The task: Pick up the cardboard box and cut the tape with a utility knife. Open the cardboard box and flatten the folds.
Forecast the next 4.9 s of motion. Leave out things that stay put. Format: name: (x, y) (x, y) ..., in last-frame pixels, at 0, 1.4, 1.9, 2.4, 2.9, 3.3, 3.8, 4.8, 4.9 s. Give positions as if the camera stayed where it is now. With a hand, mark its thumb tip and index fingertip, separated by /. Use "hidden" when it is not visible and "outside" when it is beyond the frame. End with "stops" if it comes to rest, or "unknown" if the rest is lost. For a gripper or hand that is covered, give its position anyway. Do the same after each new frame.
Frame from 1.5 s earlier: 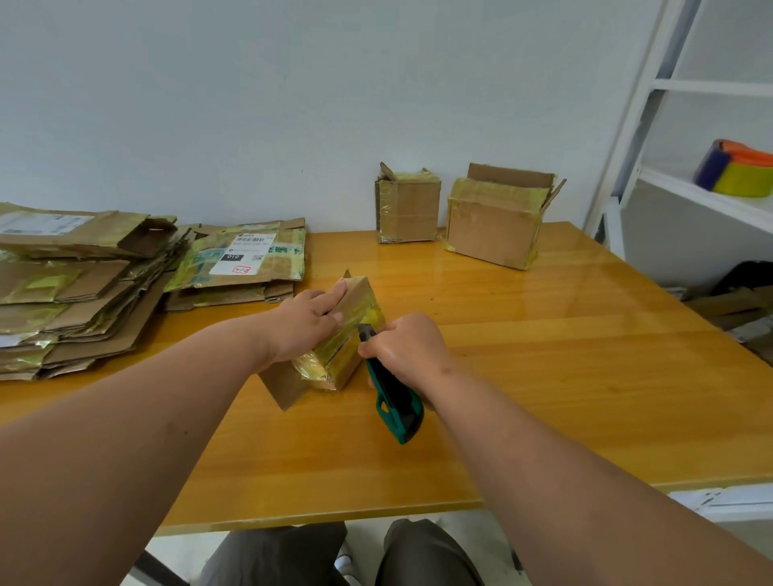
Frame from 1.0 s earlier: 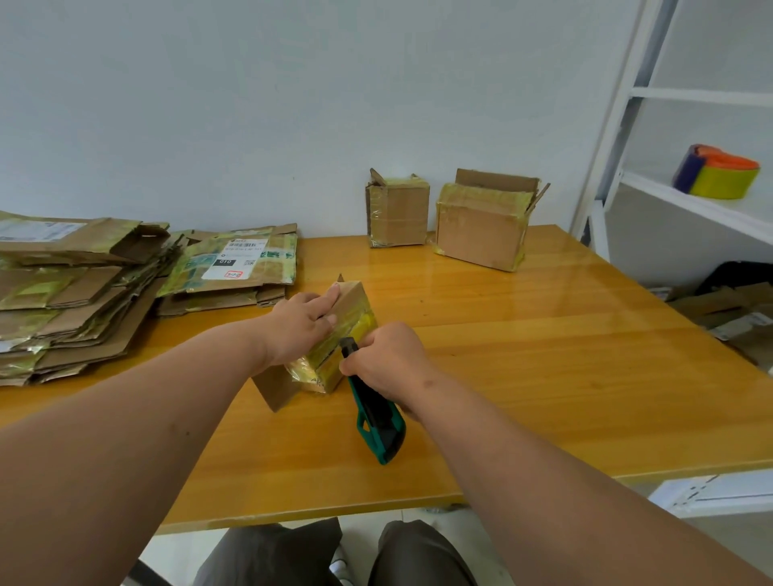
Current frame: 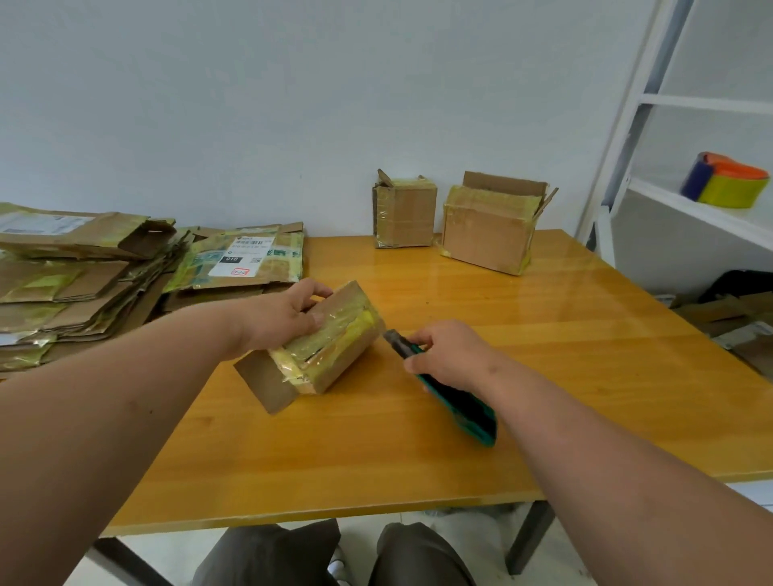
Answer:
small cardboard box with barcode label: (320, 343) (325, 352) (326, 350) (320, 335) (322, 340) (323, 332) (330, 300) (312, 361) (310, 361)
green utility knife: (444, 389) (467, 372) stops
left hand: (328, 317)/(339, 297) (338, 333)/(354, 300) (333, 360)/(332, 290) (308, 284)/(312, 295) (320, 295)/(318, 277) (309, 320)/(283, 296) (265, 303)/(298, 269) (301, 380)/(290, 334) (288, 373)/(286, 331)
right hand: (406, 363)/(403, 352) (353, 326)/(381, 317) (368, 338)/(379, 319) (353, 324)/(385, 334) (381, 314)/(381, 325) (376, 320)/(376, 336) (382, 291)/(380, 250) (338, 365)/(329, 334) (339, 364)/(329, 335)

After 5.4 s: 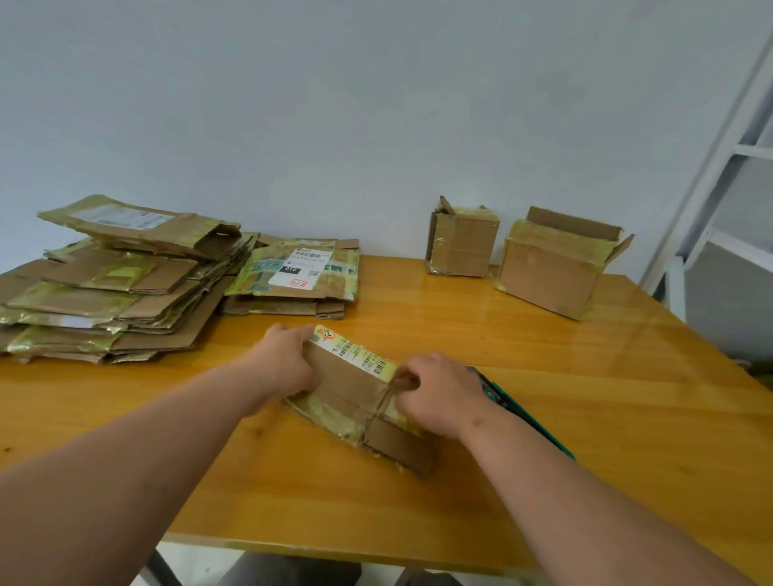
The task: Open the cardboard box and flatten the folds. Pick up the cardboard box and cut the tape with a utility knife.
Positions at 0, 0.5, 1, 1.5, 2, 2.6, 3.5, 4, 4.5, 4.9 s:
small cardboard box with barcode label: (356, 394) (353, 340) (310, 267) (306, 276) (307, 279) (298, 258) (305, 256) stops
larger cardboard box with yellow tape: (556, 265) (556, 265) (556, 265) (556, 265) (556, 265) (556, 265) (547, 271) (552, 249) (469, 258) (395, 293)
left hand: (313, 383)/(318, 324) (327, 320)/(265, 262) (295, 267)/(273, 218) (305, 280)/(292, 266) (305, 287)/(300, 267) (371, 256)/(370, 238) (475, 279)/(478, 246) (466, 275)/(465, 221) (432, 296)/(417, 185) (374, 285)/(339, 258)
right hand: (393, 392)/(391, 368) (395, 333)/(396, 329) (319, 287)/(344, 246) (313, 277)/(317, 275) (310, 286)/(310, 275) (427, 277)/(417, 263) (550, 276)/(556, 250) (551, 264)/(550, 238) (470, 287)/(492, 251) (412, 294)/(438, 239)

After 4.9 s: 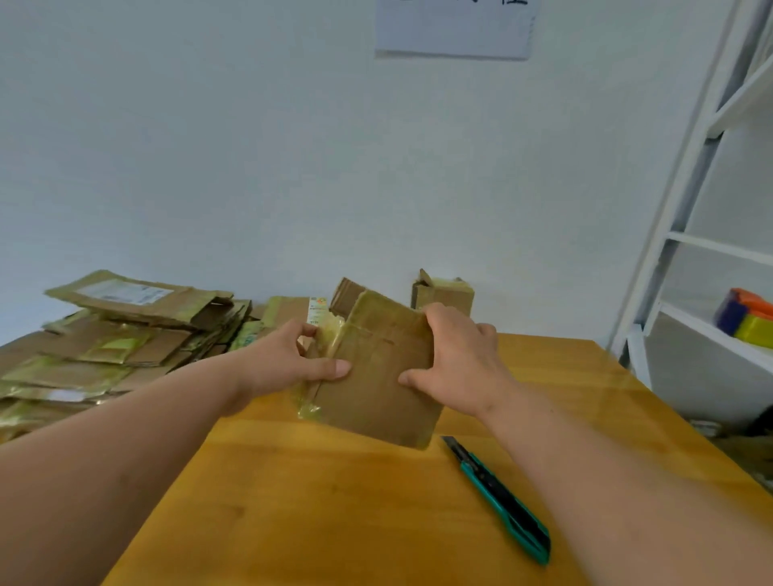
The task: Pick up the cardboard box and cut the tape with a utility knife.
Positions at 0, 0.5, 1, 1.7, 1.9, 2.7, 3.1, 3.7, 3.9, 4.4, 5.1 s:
green utility knife: (499, 498) (499, 498) (483, 469) (462, 430) (449, 423) (445, 412) (440, 410) (445, 419) (449, 443) (460, 451) (446, 470)
larger cardboard box with yellow tape: (377, 366) (346, 424) (337, 430) (322, 424) (320, 421) (320, 418) (320, 416) (324, 416) (323, 411) (321, 412) (348, 411)
left hand: (356, 366)/(325, 335) (294, 373)/(285, 428) (316, 393)/(291, 336) (381, 399)/(368, 379) (381, 391)/(368, 382) (387, 374)/(360, 383) (386, 370)/(355, 384) (382, 374)/(354, 386) (383, 370)/(354, 381) (378, 366)/(351, 379) (398, 367)/(359, 376)
right hand: (390, 371)/(413, 321) (372, 402)/(394, 383) (404, 393)/(399, 400) (464, 441)/(469, 435) (443, 428)/(443, 412) (438, 406)/(440, 380) (432, 403)/(433, 379) (437, 427)/(441, 406) (435, 449)/(440, 428) (444, 439)/(447, 423) (438, 427)/(439, 443)

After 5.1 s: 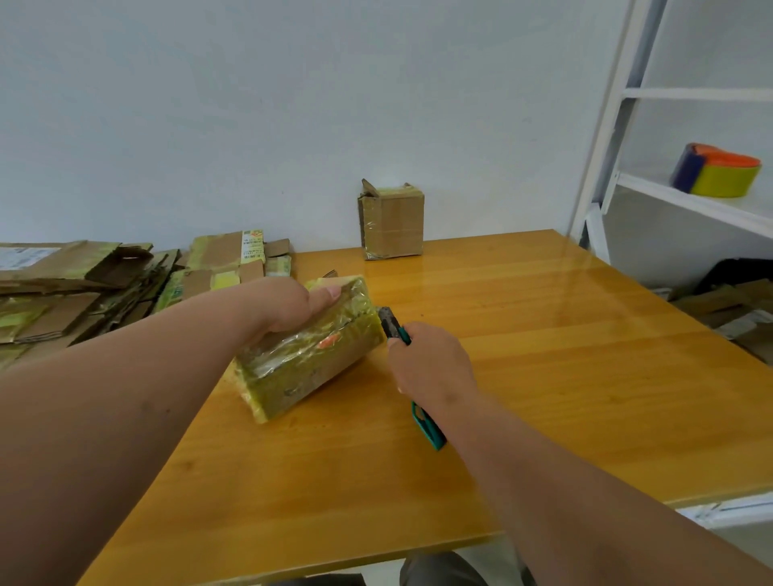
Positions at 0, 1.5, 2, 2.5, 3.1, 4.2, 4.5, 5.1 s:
green utility knife: (411, 378) (391, 406) (355, 411) (355, 413) (370, 428) (375, 454) (393, 408) (401, 356)
larger cardboard box with yellow tape: (307, 343) (314, 353) (311, 352) (301, 337) (300, 344) (298, 334) (304, 334) (319, 326)
left hand: (339, 282)/(303, 303) (339, 334)/(319, 319) (334, 320)/(324, 325) (312, 297)/(303, 303) (286, 361)/(306, 319) (319, 341)/(309, 313) (304, 366)/(314, 316) (352, 342)/(334, 302)
right hand: (395, 337)/(398, 354) (389, 358)/(391, 379) (334, 361)/(342, 380) (309, 372)/(321, 390) (341, 393)/(340, 406) (334, 425)/(334, 435) (371, 394)/(371, 394) (401, 357)/(402, 361)

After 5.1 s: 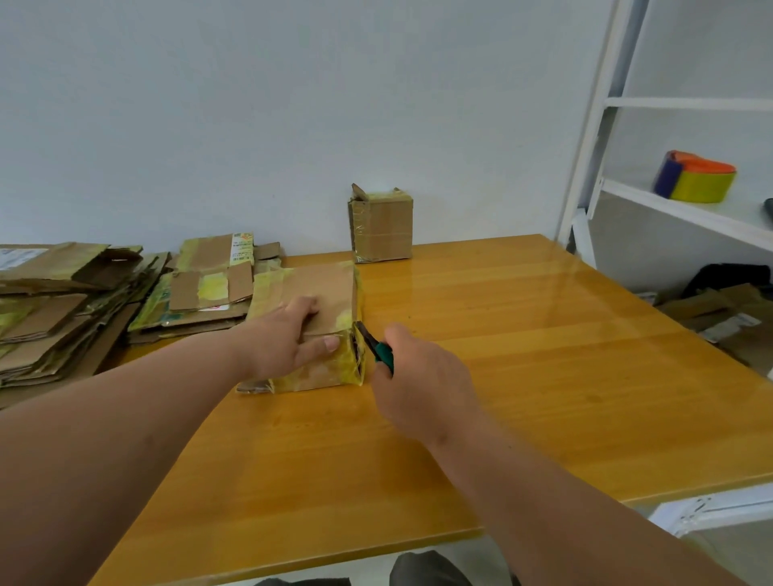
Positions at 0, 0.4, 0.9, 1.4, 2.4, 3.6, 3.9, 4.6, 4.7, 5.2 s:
green utility knife: (384, 355) (388, 352) (387, 374) (452, 410) (462, 340) stops
left hand: (336, 341)/(320, 303) (340, 312)/(340, 286) (331, 302)/(335, 281) (281, 331)/(305, 308) (258, 353)/(277, 309) (259, 345)/(278, 310) (258, 345)/(281, 312) (245, 349)/(276, 316) (249, 362)/(271, 317) (251, 356)/(271, 314)
right hand: (383, 356)/(383, 360) (385, 352)/(390, 354) (388, 376)/(388, 375) (415, 386)/(419, 392) (348, 337)/(352, 306) (334, 332)/(360, 299) (344, 331)/(364, 300) (345, 329)/(354, 301) (344, 329)/(355, 302) (328, 338)/(362, 302)

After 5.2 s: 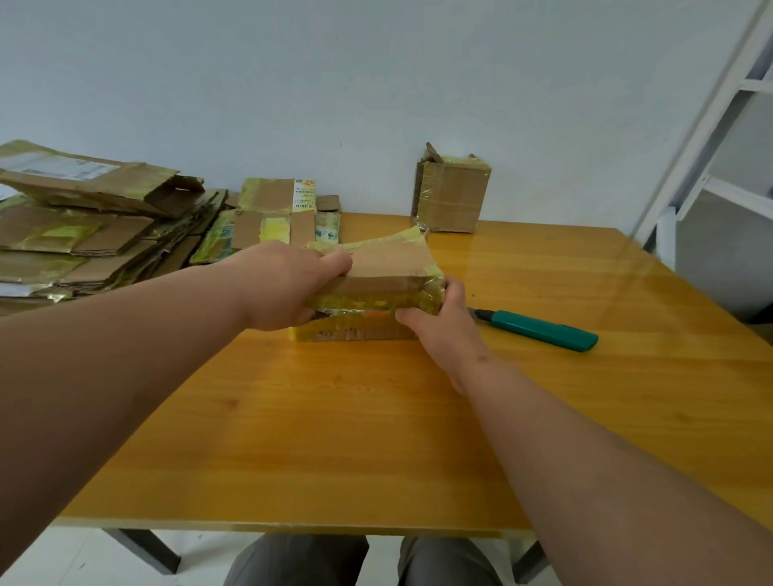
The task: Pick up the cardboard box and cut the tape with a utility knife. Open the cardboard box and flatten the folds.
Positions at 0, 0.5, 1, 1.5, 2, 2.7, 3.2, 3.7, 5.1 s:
larger cardboard box with yellow tape: (367, 288) (370, 286) (369, 285) (371, 286) (363, 281) (365, 297) (365, 285) (366, 283) (370, 266)
left hand: (316, 308)/(344, 268) (318, 292)/(348, 256) (307, 296)/(350, 260) (318, 306)/(346, 265) (326, 289)/(344, 257) (333, 243)/(318, 222) (331, 238)/(338, 233) (335, 227)/(341, 228) (306, 260)/(328, 200)
right hand: (398, 303)/(434, 271) (416, 294)/(436, 273) (414, 295)/(434, 272) (402, 303)/(432, 274) (412, 318)/(442, 272) (411, 343)/(431, 292) (394, 268)/(437, 264) (410, 279)/(453, 242) (439, 269)/(440, 249)

